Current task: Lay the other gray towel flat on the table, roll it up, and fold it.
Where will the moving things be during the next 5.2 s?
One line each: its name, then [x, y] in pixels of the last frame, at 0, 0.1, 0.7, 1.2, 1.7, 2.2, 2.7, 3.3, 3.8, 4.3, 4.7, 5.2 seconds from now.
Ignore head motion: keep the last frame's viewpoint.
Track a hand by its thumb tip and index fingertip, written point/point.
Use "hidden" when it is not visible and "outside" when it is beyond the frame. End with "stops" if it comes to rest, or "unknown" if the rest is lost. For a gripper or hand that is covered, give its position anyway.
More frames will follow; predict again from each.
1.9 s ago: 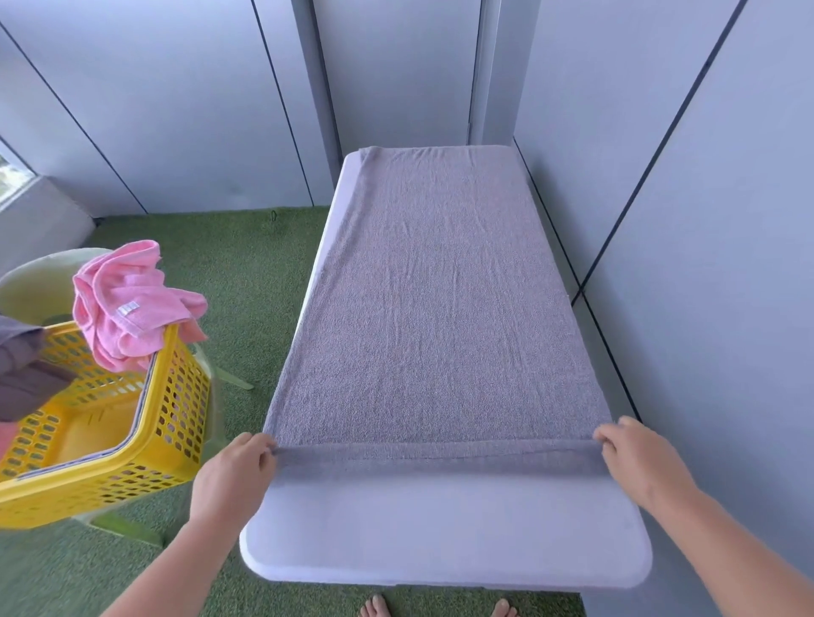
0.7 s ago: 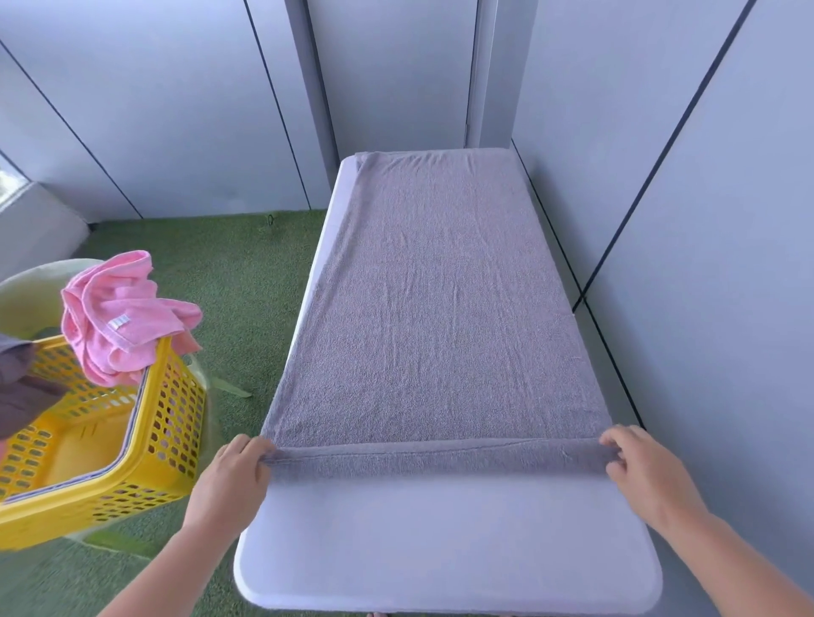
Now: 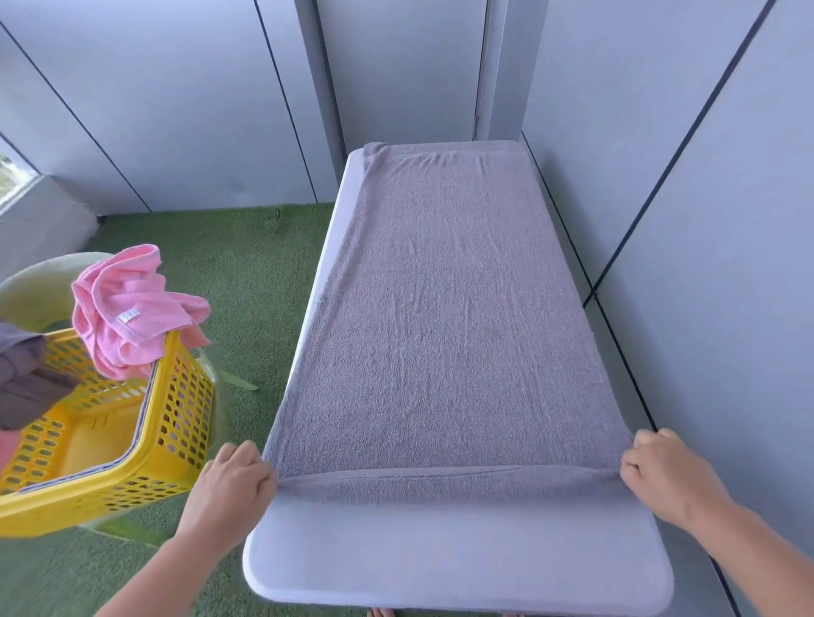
large gray towel: [445, 324] [446, 320] [445, 309] [447, 313] [447, 311] [448, 325] [450, 321] [454, 329] [464, 324] [468, 321] [466, 334] [439, 335]
left hand: [266, 474]/[263, 494] [268, 460]/[271, 478] [269, 475]/[277, 461] [269, 454]/[273, 455] [272, 469]/[281, 457] [266, 472]/[272, 463] [271, 503]/[277, 469] [261, 467]/[272, 449] [301, 474]/[309, 457] [307, 461]/[315, 459] [300, 486]/[311, 480] [317, 429]/[316, 402]
right hand: [635, 461]/[647, 483] [636, 453]/[642, 470] [618, 474]/[614, 472] [622, 452]/[606, 447] [625, 462]/[610, 459] [623, 464]/[619, 474] [631, 496]/[609, 472] [629, 445]/[617, 458] [627, 454]/[607, 450] [589, 460]/[602, 451] [599, 497]/[614, 483] [514, 459]/[539, 451]

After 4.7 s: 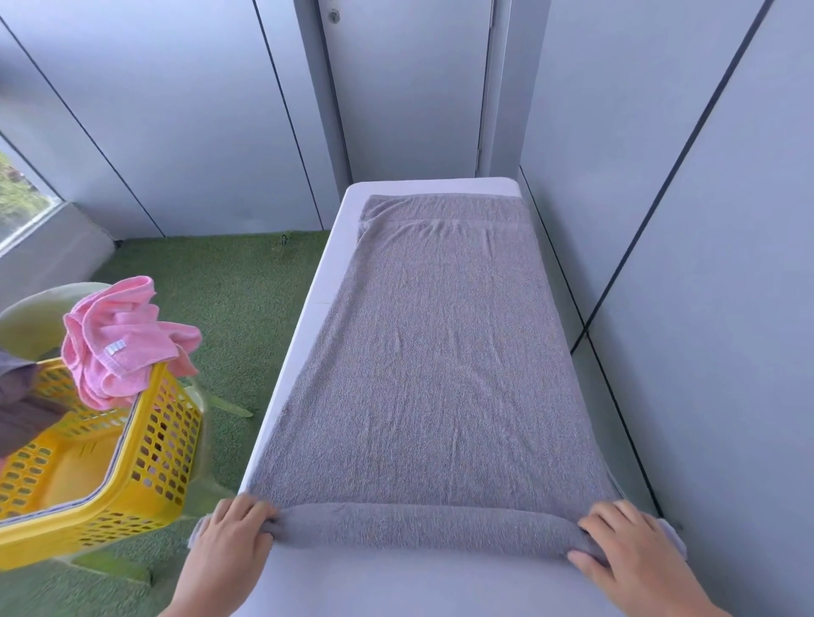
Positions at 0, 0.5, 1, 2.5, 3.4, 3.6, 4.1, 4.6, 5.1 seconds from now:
large gray towel: [441, 378] [414, 379] [409, 353] [382, 323] [371, 327] [369, 323] [391, 335] [407, 382] [408, 413]
left hand: [261, 537]/[275, 529] [285, 474]/[288, 444] [285, 419]/[275, 423] [265, 402]/[269, 408] [247, 411]/[250, 412] [227, 416]/[233, 417] [267, 491]/[268, 468] [247, 557]/[265, 530] outside/[236, 586]
right hand: [575, 562]/[592, 546] [482, 517]/[514, 506] [323, 405]/[314, 392] [298, 340]/[304, 340] [318, 265]/[313, 268] [298, 274]/[290, 279] [368, 372]/[364, 366] [549, 597]/[518, 547] outside/[583, 608]

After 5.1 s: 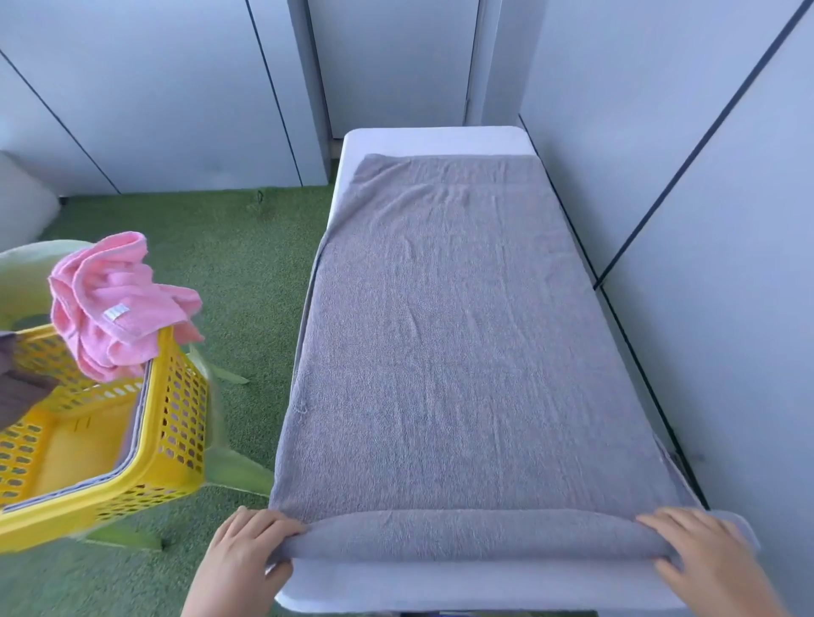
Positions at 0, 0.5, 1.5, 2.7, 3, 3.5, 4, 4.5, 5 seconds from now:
large gray towel: [460, 366] [465, 366] [460, 299] [453, 270] [451, 267] [454, 278] [454, 297] [467, 330] [468, 382]
left hand: [279, 579]/[303, 543] [391, 475]/[394, 446] [373, 316]/[365, 294] [325, 232]/[323, 240] [316, 206]/[319, 199] [442, 278]/[438, 255] [329, 293]/[312, 278] [347, 383]/[335, 358] [334, 582]/[349, 534]
right hand: [671, 579]/[641, 533] [511, 467]/[507, 421] [531, 315]/[534, 292] [475, 284]/[478, 262] [474, 285]/[479, 262] [475, 280]/[478, 259] [542, 287]/[553, 270] [564, 376]/[565, 346] [661, 590]/[625, 533]

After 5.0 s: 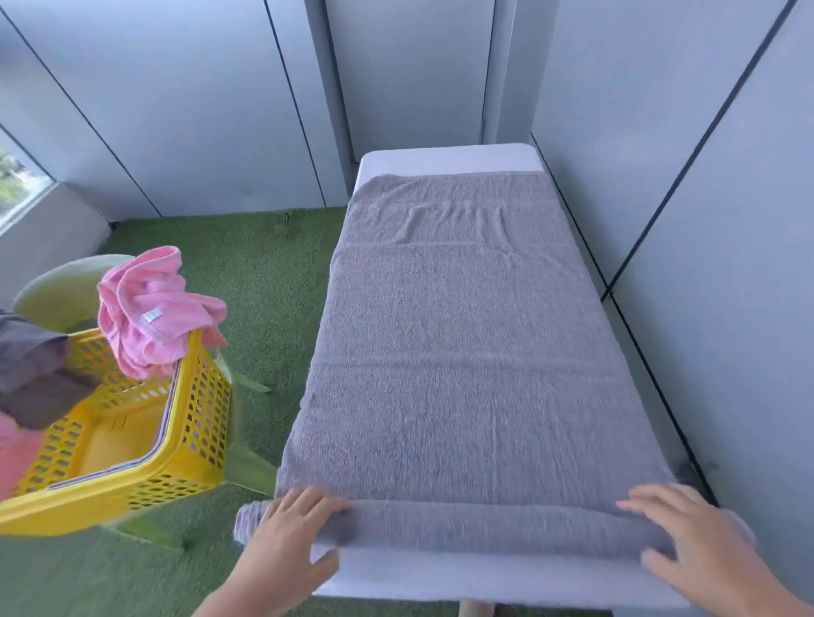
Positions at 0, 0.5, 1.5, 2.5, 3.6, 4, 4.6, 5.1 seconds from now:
large gray towel: [464, 375] [467, 395] [469, 374] [478, 370] [468, 348] [469, 345] [468, 341] [466, 336]
left hand: [335, 559]/[350, 516] [294, 583]/[316, 557] [311, 550]/[322, 511] [313, 522]/[314, 526] [308, 483]/[322, 464] [321, 485]/[322, 481] [319, 482]/[329, 445] [313, 457]/[328, 439]
right hand: [654, 580]/[618, 523] [687, 611]/[652, 580] [678, 577]/[657, 550] [663, 532]/[673, 540] [653, 477]/[626, 463] [640, 499]/[633, 493] [629, 469]/[608, 443] [633, 447]/[614, 444]

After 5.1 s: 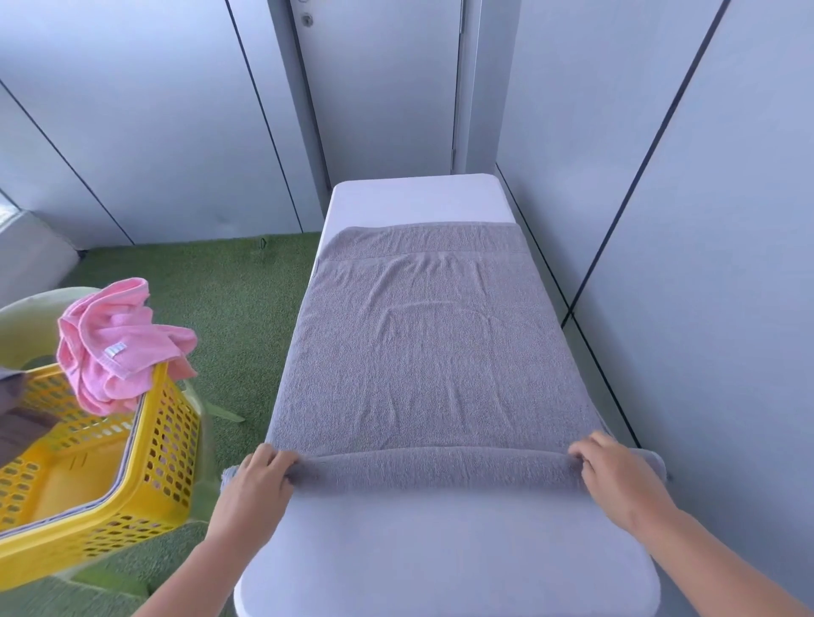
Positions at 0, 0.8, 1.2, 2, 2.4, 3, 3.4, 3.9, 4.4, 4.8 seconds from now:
large gray towel: [430, 364] [432, 367] [432, 365] [432, 368] [434, 372] [434, 374] [432, 372] [437, 373] [437, 379] [436, 371]
left hand: [278, 492]/[293, 473] [285, 475]/[296, 470] [295, 488]/[302, 474] [299, 492]/[303, 479] [291, 472]/[300, 462] [295, 470]/[298, 473] [300, 497]/[310, 460] [288, 476]/[303, 452] [302, 467]/[303, 469] [304, 467]/[313, 442]
right hand: [590, 468]/[573, 465] [587, 458]/[574, 457] [583, 481]/[574, 472] [582, 489]/[577, 480] [585, 462]/[573, 458] [576, 458]/[577, 470] [583, 484]/[568, 463] [582, 458]/[567, 439] [574, 448]/[583, 463] [584, 481]/[570, 450]

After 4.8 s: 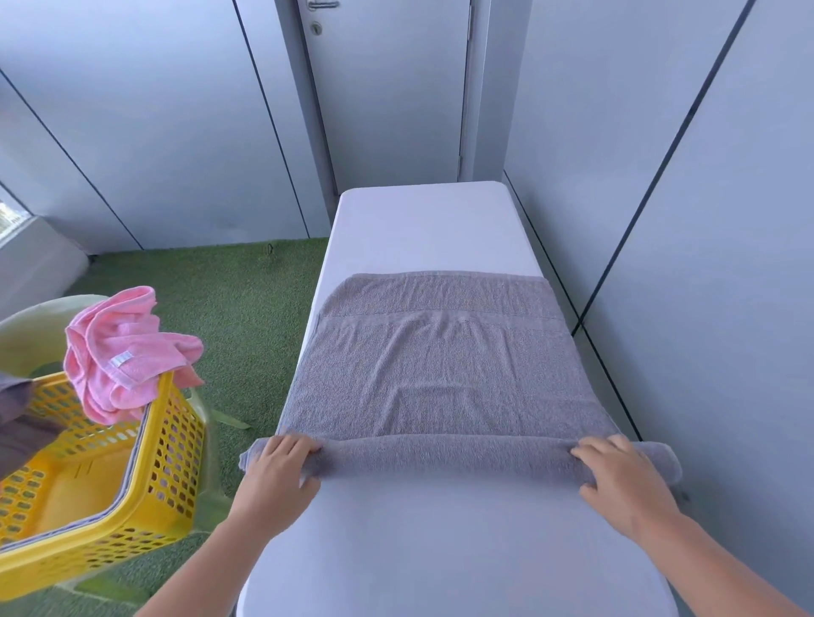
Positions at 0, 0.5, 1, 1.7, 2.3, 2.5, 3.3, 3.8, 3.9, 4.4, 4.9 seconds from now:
large gray towel: [444, 385] [445, 398] [445, 394] [445, 394] [449, 399] [449, 399] [450, 406] [453, 415] stops
left hand: [309, 483]/[318, 458] [305, 477]/[312, 470] [311, 479]/[321, 460] [324, 477]/[326, 451] [317, 465]/[327, 446] [318, 483]/[329, 453] [326, 487]/[327, 460] [319, 475]/[308, 482] [319, 463]/[323, 459] [321, 478]/[320, 473] [311, 464]/[323, 461]
right hand: [597, 502]/[582, 469] [590, 473]/[595, 489] [592, 491]/[594, 491] [594, 511]/[586, 494] [601, 497]/[589, 474] [597, 514]/[588, 493] [597, 506]/[582, 468] [605, 496]/[593, 478] [605, 484]/[586, 462] [595, 483]/[578, 461] [603, 457]/[582, 443]

